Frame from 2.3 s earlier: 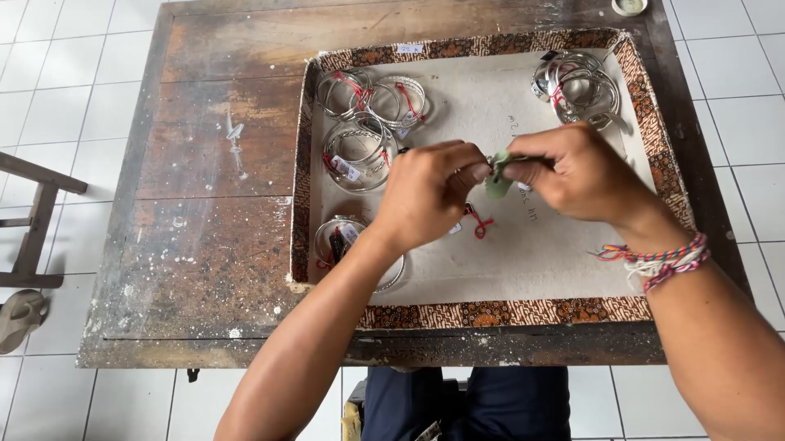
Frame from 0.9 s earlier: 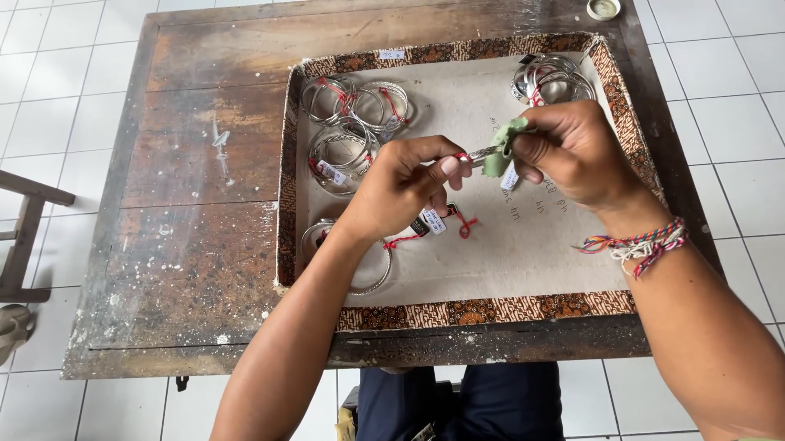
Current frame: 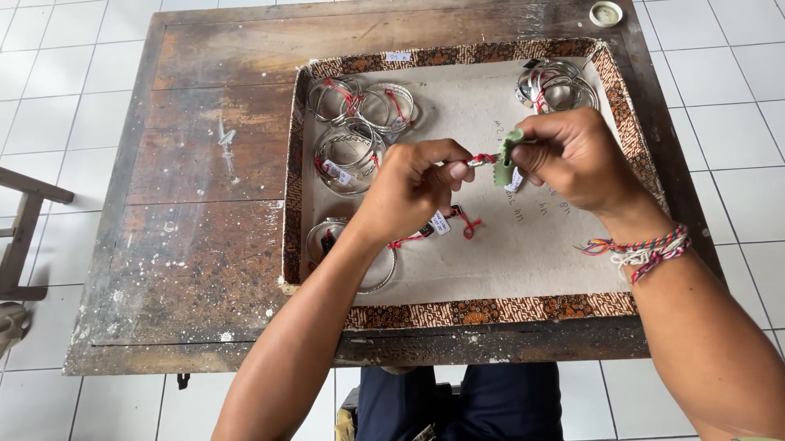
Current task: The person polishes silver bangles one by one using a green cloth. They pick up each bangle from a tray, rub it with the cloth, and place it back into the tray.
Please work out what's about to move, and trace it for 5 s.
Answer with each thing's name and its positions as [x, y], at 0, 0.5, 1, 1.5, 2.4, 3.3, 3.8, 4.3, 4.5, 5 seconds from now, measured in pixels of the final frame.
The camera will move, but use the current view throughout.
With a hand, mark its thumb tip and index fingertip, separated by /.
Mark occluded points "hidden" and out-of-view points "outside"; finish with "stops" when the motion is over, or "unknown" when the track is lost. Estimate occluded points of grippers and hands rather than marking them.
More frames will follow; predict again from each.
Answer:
green polishing cloth: [507, 157] [512, 165] [503, 141] [482, 161] [486, 132] [486, 142] [491, 139] [497, 132] [495, 135] [482, 148]
silver bangles with red string and tags: [486, 160] [490, 169] [474, 150] [475, 151] [479, 167] [493, 141] [486, 142] [486, 151] [485, 150] [488, 163]
left hand: [461, 167]/[473, 175] [471, 167]/[468, 184] [446, 148]/[459, 153] [446, 151]/[458, 154] [479, 178]/[472, 200] [476, 163]/[484, 163] [480, 160]/[487, 183] [469, 158]/[474, 178] [470, 158]/[475, 181] [480, 167]/[483, 188]
right hand: [506, 149]/[509, 167] [514, 166]/[509, 178] [515, 142]/[513, 180] [487, 153]/[484, 147] [492, 139]/[477, 142] [482, 138]/[483, 143] [498, 129]/[499, 126] [533, 146]/[496, 112] [510, 138]/[498, 118] [492, 147]/[482, 143]

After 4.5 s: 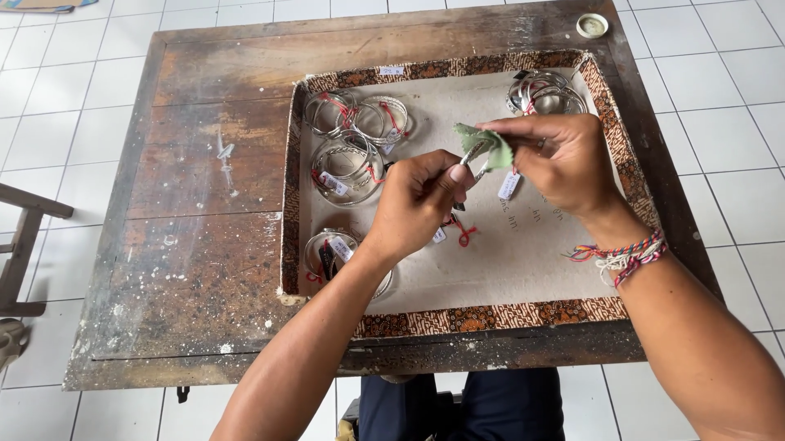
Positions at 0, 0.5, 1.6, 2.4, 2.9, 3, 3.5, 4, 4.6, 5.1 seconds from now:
green polishing cloth: [487, 145] [474, 158] [467, 155] [481, 139] [483, 144] [485, 137] [465, 149] [479, 138] [472, 142] [462, 159]
silver bangles with red string and tags: [477, 159] [480, 172] [475, 175] [485, 164] [482, 163] [490, 151] [478, 169] [477, 154] [480, 154] [474, 176]
left hand: [463, 168]/[469, 190] [473, 176]/[477, 197] [475, 176]/[481, 196] [479, 177]/[485, 198] [473, 174]/[478, 193] [474, 173]/[478, 189] [473, 171]/[484, 190] [467, 166]/[479, 186] [470, 171]/[482, 186] [470, 175]/[479, 195]
right hand: [501, 148]/[489, 128] [484, 157]/[474, 153] [483, 154]/[464, 154] [479, 146]/[479, 141] [496, 141]/[481, 128] [477, 140]/[471, 130] [486, 147]/[464, 144] [488, 140]/[475, 123] [472, 145]/[464, 147] [480, 157]/[454, 151]

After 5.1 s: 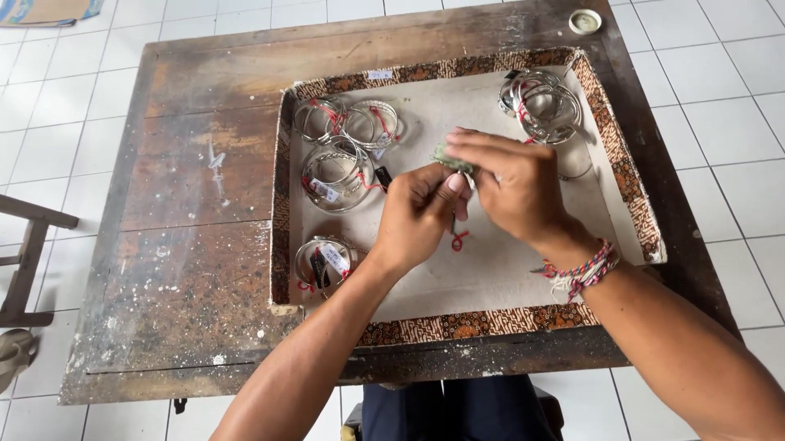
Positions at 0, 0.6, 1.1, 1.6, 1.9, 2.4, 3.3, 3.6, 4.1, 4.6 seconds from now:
green polishing cloth: [453, 160] [464, 153] [454, 143] [466, 143] [466, 160] [475, 135] [449, 161] [451, 147] [462, 144] [454, 144]
silver bangles with red string and tags: [465, 178] [465, 175] [471, 148] [470, 165] [460, 143] [469, 159] [462, 181] [461, 167] [463, 167] [466, 150]
left hand: [461, 176]/[471, 197] [454, 173]/[466, 194] [459, 174]/[470, 187] [458, 178]/[468, 197] [443, 165]/[459, 187] [454, 170]/[465, 190] stops
right hand: [471, 158]/[443, 153] [469, 146]/[453, 138] [451, 145]/[456, 174] [477, 143]/[454, 129] [466, 144]/[470, 162] [478, 132]/[468, 125] [473, 156]/[455, 159] [475, 141]/[460, 138] [486, 143]/[473, 130] [460, 145]/[462, 147]

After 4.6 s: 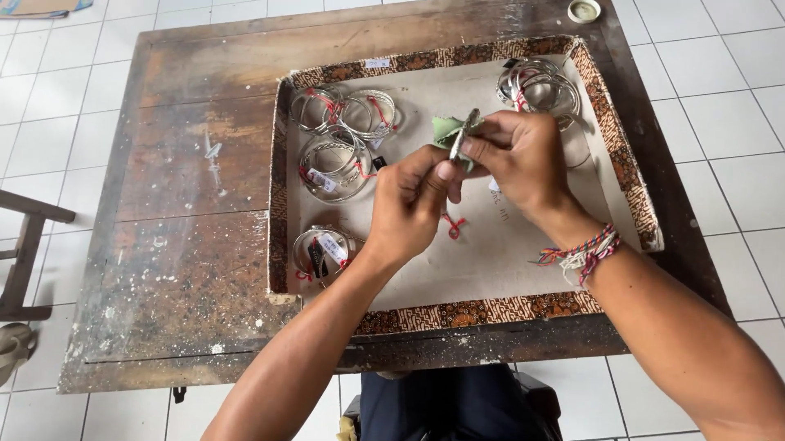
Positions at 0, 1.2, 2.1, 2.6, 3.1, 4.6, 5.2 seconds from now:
green polishing cloth: [451, 135] [448, 148] [444, 150] [470, 120] [460, 140] [464, 131] [466, 125]
silver bangles with red string and tags: [462, 140] [461, 177] [456, 173] [483, 146] [465, 162] [472, 151] [471, 144]
left hand: [448, 162]/[462, 181] [448, 158]/[460, 185] [458, 170]/[467, 192] [473, 182]/[482, 187] [461, 167]/[469, 188] [468, 167]/[480, 185] [464, 168]/[470, 189]
right hand: [457, 135]/[459, 137] [473, 138]/[450, 139] [456, 142]/[437, 144] [469, 134]/[467, 130] [477, 133]/[456, 129] [466, 133]/[452, 141] [468, 120]/[456, 112]

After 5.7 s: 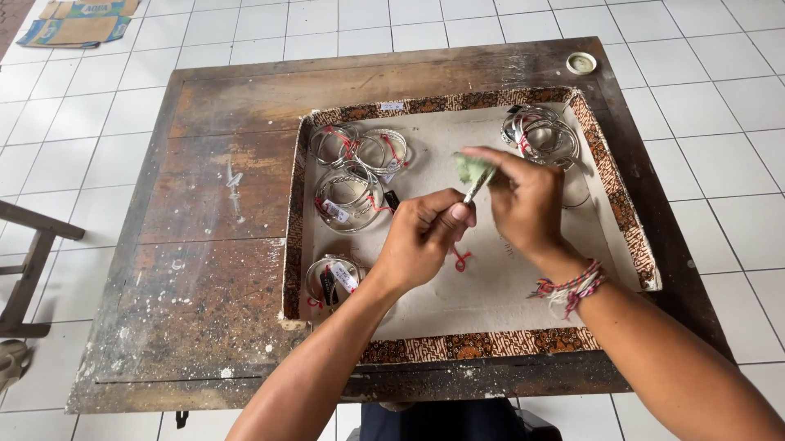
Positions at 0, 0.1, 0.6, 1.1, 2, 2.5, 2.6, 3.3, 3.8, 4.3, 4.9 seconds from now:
green polishing cloth: [473, 169] [471, 166] [475, 162] [457, 173] [475, 175] [475, 165] [477, 163] [476, 169] [475, 167] [477, 162] [466, 172]
left hand: [466, 206]/[473, 228] [465, 205]/[474, 226] [465, 206]/[481, 220] [462, 202]/[478, 213] [466, 208]/[476, 222] [465, 203]/[482, 209] [463, 203]/[481, 205] [466, 206]/[475, 222] [454, 193]/[467, 213] [453, 192]/[464, 211] [473, 208]/[476, 228]
right hand: [486, 166]/[465, 156] [470, 157]/[463, 176] [483, 165]/[474, 161] [472, 180]/[467, 198] [486, 170]/[471, 160] [483, 166]/[475, 177] [488, 166]/[477, 165] [486, 168]/[468, 151] [502, 181]/[488, 153] [510, 162]/[491, 135] [464, 173]/[462, 169]

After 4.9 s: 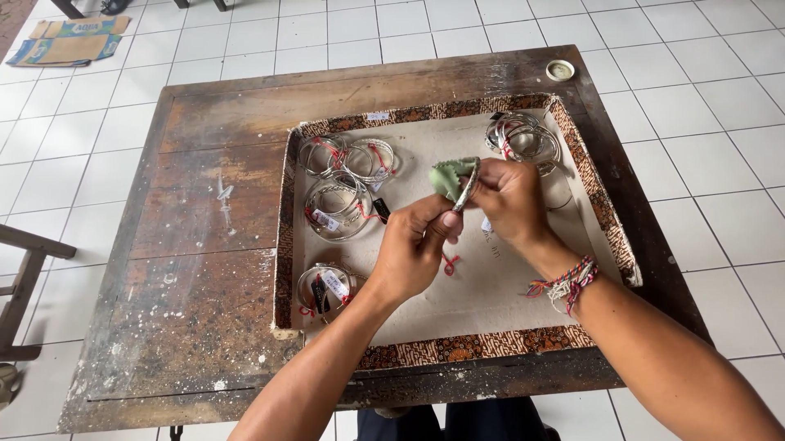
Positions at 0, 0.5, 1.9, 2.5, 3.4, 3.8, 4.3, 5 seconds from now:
silver bangles with red string and tags: [466, 190] [459, 205] [455, 184] [460, 196] [459, 186] [455, 181] [456, 206] [454, 204]
left hand: [457, 212]/[461, 231] [452, 212]/[461, 238] [449, 208]/[460, 229] [452, 214]/[462, 229] [445, 206]/[456, 223] [444, 201]/[455, 218] [453, 211]/[465, 234] [453, 212]/[462, 232]
right hand: [448, 179]/[446, 175] [468, 178]/[450, 181] [449, 180]/[451, 182] [469, 173]/[456, 160] [462, 177]/[464, 167] [466, 180]/[454, 159] [462, 181]/[448, 183] [461, 181]/[455, 177]

